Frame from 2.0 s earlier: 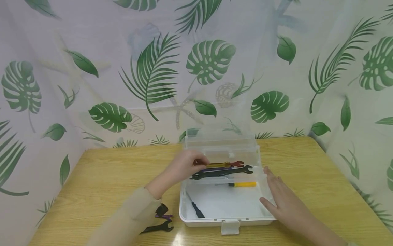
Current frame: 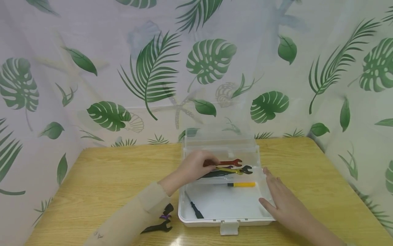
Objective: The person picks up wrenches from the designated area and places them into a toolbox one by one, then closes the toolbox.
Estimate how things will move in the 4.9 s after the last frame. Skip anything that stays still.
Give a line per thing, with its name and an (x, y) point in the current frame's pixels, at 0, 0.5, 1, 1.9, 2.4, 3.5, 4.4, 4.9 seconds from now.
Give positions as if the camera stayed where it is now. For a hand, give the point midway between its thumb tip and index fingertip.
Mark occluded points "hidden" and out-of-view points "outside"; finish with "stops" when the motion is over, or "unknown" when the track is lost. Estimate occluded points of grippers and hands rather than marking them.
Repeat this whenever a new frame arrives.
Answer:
left hand: (222, 162) (218, 161) (213, 161) (197, 162) (184, 168) (168, 182) (164, 197) (163, 202)

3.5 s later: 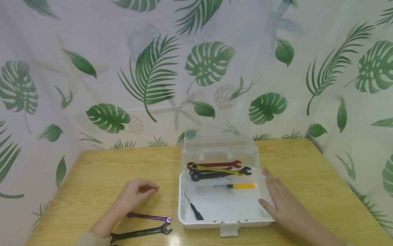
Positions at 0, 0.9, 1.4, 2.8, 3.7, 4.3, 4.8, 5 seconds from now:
small purple wrench: (149, 217) (149, 217) (149, 217) (151, 216) (152, 214) (152, 210) (153, 205) (150, 201)
left hand: (167, 184) (163, 199) (163, 204) (162, 209) (162, 206) (162, 204) (162, 200) (160, 196)

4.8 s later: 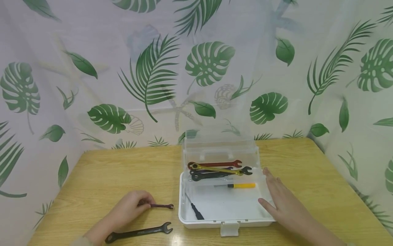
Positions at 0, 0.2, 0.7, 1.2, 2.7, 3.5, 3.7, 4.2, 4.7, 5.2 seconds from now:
small purple wrench: (154, 205) (151, 201) (149, 187) (152, 175) (203, 166) (215, 169) (218, 169) (220, 167) (220, 165) (217, 164)
left hand: (163, 199) (161, 196) (157, 183) (160, 172) (206, 162) (217, 165) (220, 165) (223, 163) (221, 162) (218, 162)

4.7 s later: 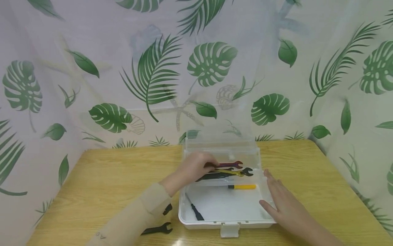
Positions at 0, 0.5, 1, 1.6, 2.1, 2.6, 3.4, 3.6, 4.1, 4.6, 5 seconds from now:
left hand: (221, 163) (219, 162) (213, 161) (202, 159) (189, 161) (177, 167) (166, 184) (165, 188) (165, 198) (163, 208) (164, 213)

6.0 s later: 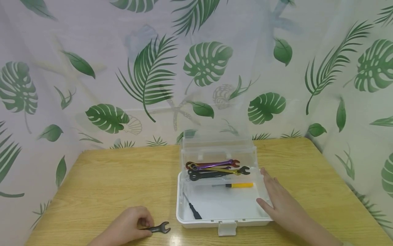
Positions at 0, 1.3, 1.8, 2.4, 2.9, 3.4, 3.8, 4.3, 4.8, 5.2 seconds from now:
large black wrench: (141, 230) (137, 223) (136, 223) (133, 219) (131, 201) (141, 191) (154, 185) (169, 172) (188, 167) (201, 169)
left hand: (163, 223) (162, 217) (162, 216) (160, 210) (159, 196) (167, 184) (179, 177) (192, 167) (209, 164) (219, 164)

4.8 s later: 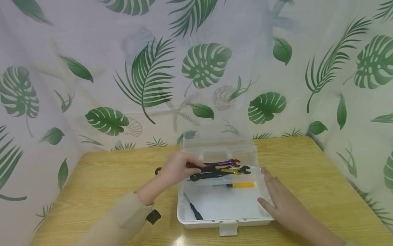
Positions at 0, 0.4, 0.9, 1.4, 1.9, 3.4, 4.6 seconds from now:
large black wrench: (187, 169) (199, 171) (213, 173) (221, 171) (220, 170) (220, 180) (220, 180)
left hand: (208, 166) (219, 167) (230, 168) (236, 167) (236, 169) (218, 157) (184, 145)

